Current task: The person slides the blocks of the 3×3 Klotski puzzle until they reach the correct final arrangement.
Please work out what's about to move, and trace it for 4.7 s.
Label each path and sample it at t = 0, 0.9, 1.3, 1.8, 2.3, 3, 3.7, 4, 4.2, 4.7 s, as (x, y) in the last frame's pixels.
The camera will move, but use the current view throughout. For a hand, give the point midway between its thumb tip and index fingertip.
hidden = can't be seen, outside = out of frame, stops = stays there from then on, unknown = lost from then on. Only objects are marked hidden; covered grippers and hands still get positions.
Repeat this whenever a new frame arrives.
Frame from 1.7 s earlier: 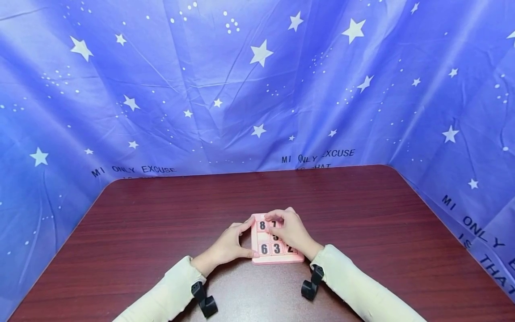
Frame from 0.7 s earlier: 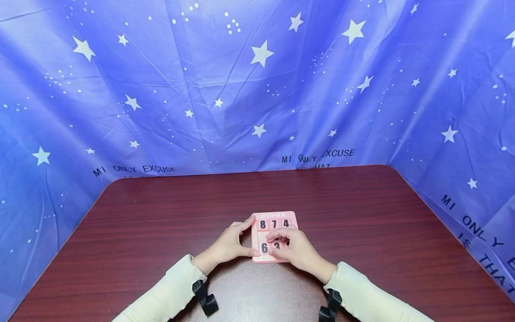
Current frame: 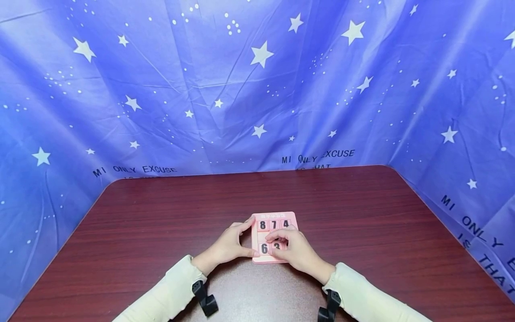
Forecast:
pink number 6 tile: (264, 249) (264, 240) stops
right hand: (272, 249) (270, 241) (269, 237) (273, 236) (282, 244) (287, 250) (288, 250) (287, 250) (286, 249) (283, 250)

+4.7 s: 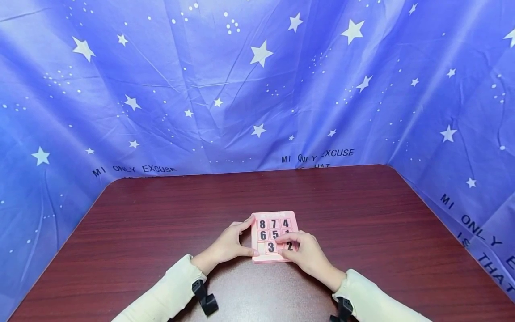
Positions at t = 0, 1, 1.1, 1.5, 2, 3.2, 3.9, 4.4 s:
pink number 2 tile: (290, 246) (290, 246) (290, 246) (290, 246) (289, 247) (277, 248) stops
right hand: (282, 250) (275, 250) (276, 250) (288, 246) (300, 247) (290, 245) (297, 234) (298, 237)

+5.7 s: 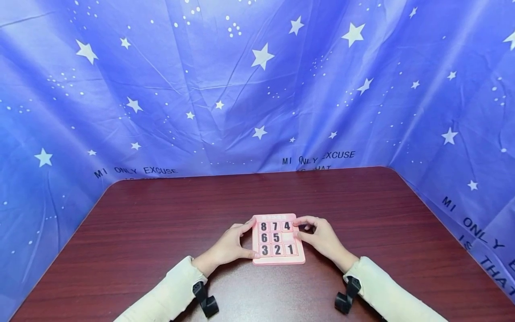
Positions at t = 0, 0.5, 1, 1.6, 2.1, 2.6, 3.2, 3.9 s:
pink number 4 tile: (286, 226) (286, 227) (288, 233) (288, 238) stops
pink number 7 tile: (275, 226) (275, 226) (275, 226) (275, 226) (275, 226) (276, 226) (282, 226) (287, 226)
right hand: (298, 231) (294, 226) (296, 233) (294, 233) (279, 225) (277, 225) (282, 225) (289, 225)

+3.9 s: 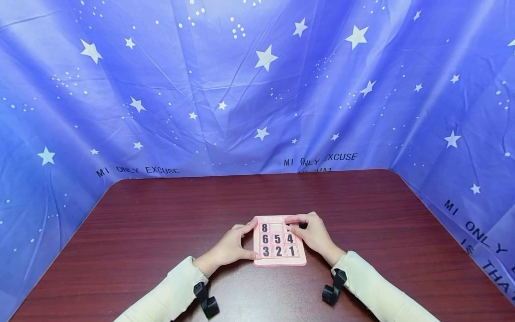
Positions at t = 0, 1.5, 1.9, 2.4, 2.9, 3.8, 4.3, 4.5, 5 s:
pink number 8 tile: (265, 228) (265, 228) (269, 228) (276, 227) stops
right hand: (290, 226) (269, 227) (274, 228) (281, 227) (280, 226) (270, 238) (270, 240) (270, 239) (271, 236)

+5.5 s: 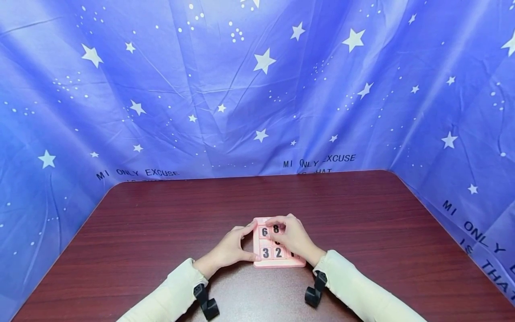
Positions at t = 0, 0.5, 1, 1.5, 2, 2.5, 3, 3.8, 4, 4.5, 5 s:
pink number 3 tile: (266, 253) (266, 253) (266, 253) (266, 253) (266, 253) (266, 253) (265, 250) (265, 241) stops
right hand: (270, 232) (271, 230) (273, 232) (273, 244) (273, 254) (274, 255) (273, 251) (271, 242) (271, 243) (279, 249) (289, 253)

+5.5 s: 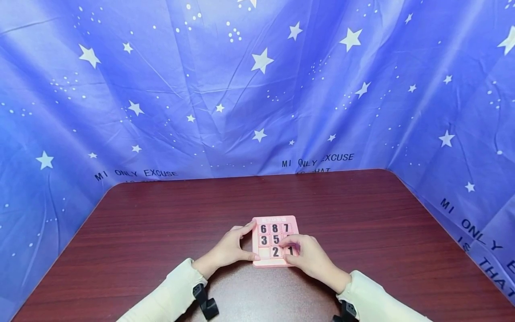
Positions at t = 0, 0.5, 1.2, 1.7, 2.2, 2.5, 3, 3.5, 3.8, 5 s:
pink number 2 tile: (275, 252) (267, 252) stops
pink number 1 tile: (291, 251) (291, 251) (291, 251) (290, 251) (288, 252) (283, 252) (277, 251) stops
right hand: (286, 253) (278, 253) (279, 252) (298, 252) (299, 253) (294, 254) (287, 255) (291, 249) (295, 242) (299, 241)

